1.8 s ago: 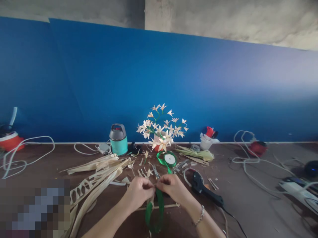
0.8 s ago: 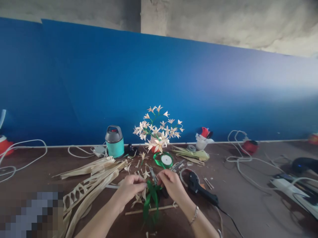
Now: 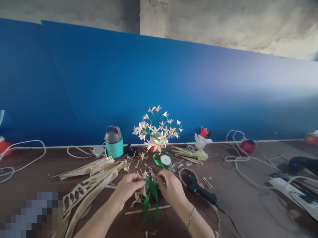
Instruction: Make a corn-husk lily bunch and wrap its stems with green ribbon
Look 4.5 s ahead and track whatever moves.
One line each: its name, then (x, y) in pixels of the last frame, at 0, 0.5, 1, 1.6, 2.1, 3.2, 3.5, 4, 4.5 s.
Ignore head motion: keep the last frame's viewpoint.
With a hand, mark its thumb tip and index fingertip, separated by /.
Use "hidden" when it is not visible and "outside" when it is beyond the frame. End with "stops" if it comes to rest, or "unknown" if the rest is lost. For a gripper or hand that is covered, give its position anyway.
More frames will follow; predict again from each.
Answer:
corn-husk lily with green stem: (144, 190) (145, 204) (145, 204) (148, 195) (147, 192) (141, 189) (139, 188) (137, 194) (144, 195)
green satin ribbon: (152, 196) (153, 205) (153, 205) (156, 201) (159, 199) (154, 189) (152, 186) (155, 184) (157, 184)
black-handled scissors: (155, 180) (155, 180) (156, 181) (156, 181) (157, 181) (160, 209) (155, 207) (155, 203) (149, 202)
left hand: (147, 182)/(145, 185) (148, 194)/(146, 192) (149, 195)/(148, 194) (150, 186)/(149, 188) (149, 184)/(147, 185) unknown
right hand: (161, 177)/(159, 180) (161, 179)/(159, 183) (155, 186)/(152, 187) (161, 192)/(160, 186) (162, 189)/(158, 180) (154, 208)/(155, 207) (148, 207)/(149, 205) (155, 210)/(151, 205) (143, 214)/(145, 204)

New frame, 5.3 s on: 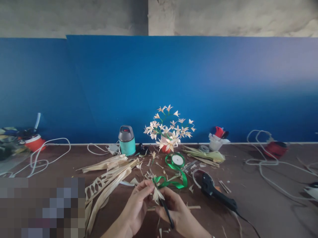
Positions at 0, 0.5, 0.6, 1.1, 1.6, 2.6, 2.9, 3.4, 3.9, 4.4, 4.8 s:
right hand: (155, 214)/(158, 204) (154, 210)/(158, 203) (154, 208)/(158, 203) (153, 208)/(157, 205) (153, 208)/(158, 204) stops

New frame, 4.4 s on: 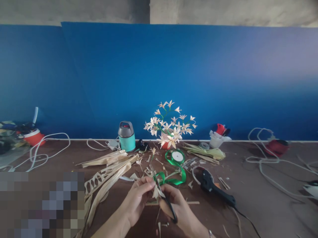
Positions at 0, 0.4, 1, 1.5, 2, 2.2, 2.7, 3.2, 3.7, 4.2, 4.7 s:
corn-husk lily with green stem: (157, 191) (157, 191) (157, 192) (157, 192) (157, 192) (157, 192) (158, 192) (154, 189) (154, 190) (155, 185) (157, 195)
green satin ribbon: (171, 181) (172, 181) (172, 181) (172, 181) (172, 181) (172, 181) (172, 181) (165, 199) stops
black-handled scissors: (163, 196) (164, 196) (164, 196) (164, 196) (164, 196) (164, 196) (164, 195) (170, 189) (169, 185) (167, 188) (169, 194)
left hand: (156, 183)/(151, 189) (156, 183)/(151, 189) (156, 184)/(152, 188) (156, 184)/(151, 189) (156, 184)/(152, 189) (157, 184)/(152, 189) (156, 184)/(152, 189) (154, 181)/(150, 186) (156, 182)/(156, 183) (158, 178)/(157, 177) (161, 186)/(160, 187)
right hand: (153, 201)/(160, 200) (154, 201)/(160, 198) (154, 200)/(160, 198) (154, 199)/(160, 198) (154, 200)/(160, 199) (154, 200)/(161, 200) (153, 199)/(160, 199) (163, 190)/(165, 187) (175, 192)/(172, 186) (172, 195)/(168, 185) (159, 174)/(164, 180)

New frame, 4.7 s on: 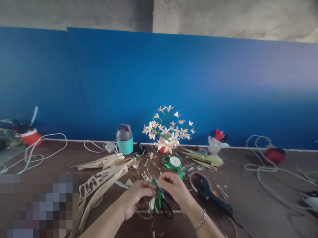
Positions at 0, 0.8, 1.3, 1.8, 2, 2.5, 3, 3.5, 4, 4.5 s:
corn-husk lily with green stem: (153, 202) (154, 208) (154, 210) (154, 209) (154, 210) (152, 212) (150, 212) (154, 207) (152, 213) (154, 209)
left hand: (158, 193)/(156, 193) (156, 189)/(157, 197) (159, 195)/(157, 201) (159, 195)/(156, 199) (159, 195)/(156, 199) (158, 197)/(155, 199) (159, 198)/(156, 201) (155, 184)/(160, 195) (160, 198)/(154, 202) unknown
right hand: (156, 180)/(161, 187) (160, 183)/(161, 190) (159, 186)/(161, 192) (159, 185)/(160, 191) (160, 186)/(160, 190) (158, 187)/(159, 191) (158, 188)/(159, 192) (159, 185)/(161, 189) (157, 188)/(160, 193) (159, 186)/(161, 191)

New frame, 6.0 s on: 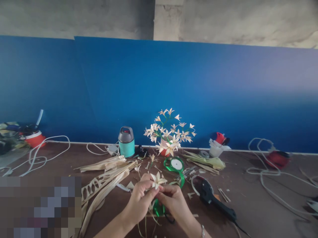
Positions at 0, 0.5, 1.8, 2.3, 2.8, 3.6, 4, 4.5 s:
corn-husk lily with green stem: (158, 180) (158, 183) (159, 187) (163, 196) (165, 200) (156, 181) (155, 180) (147, 174)
left hand: (159, 187)/(162, 194) (151, 185)/(157, 189) (153, 187)/(160, 190) (159, 194)/(164, 203) (158, 195)/(162, 203) (151, 183)/(155, 189) (153, 182)/(154, 189) (143, 174)/(144, 175)
right hand: (153, 194)/(155, 200) (164, 183)/(162, 196) (166, 180)/(166, 184) (166, 183)/(165, 186) (165, 183)/(166, 186) (162, 193)/(158, 192) (162, 195)/(158, 196) (165, 190)/(162, 193)

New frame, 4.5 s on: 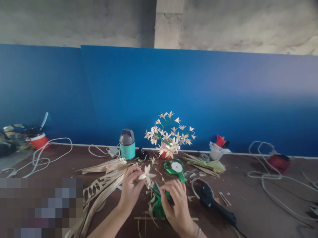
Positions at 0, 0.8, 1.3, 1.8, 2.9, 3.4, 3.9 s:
corn-husk lily with green stem: (147, 176) (158, 164) (159, 162) stops
green satin ribbon: (158, 209) (158, 209) (158, 209) (158, 209) (158, 209) (159, 202) (165, 206)
black-handled scissors: (160, 194) (160, 194) (160, 194) (160, 194) (165, 198) (168, 193) (173, 192)
pale green corn husk bundle: (211, 165) (211, 165) (206, 165) (221, 168) (151, 169) (147, 167) (145, 168)
left hand: (143, 176)/(144, 178) (149, 167)/(147, 167) (153, 171)/(152, 167) (150, 182)/(153, 180) (146, 179)/(147, 177) (143, 173)/(147, 180) (144, 174)/(142, 171)
right hand: (164, 192)/(161, 195) (177, 195)/(173, 197) (218, 171)/(211, 160) (226, 172)/(223, 169) (170, 204)/(170, 198) (177, 201)/(169, 188) (173, 202)/(167, 192)

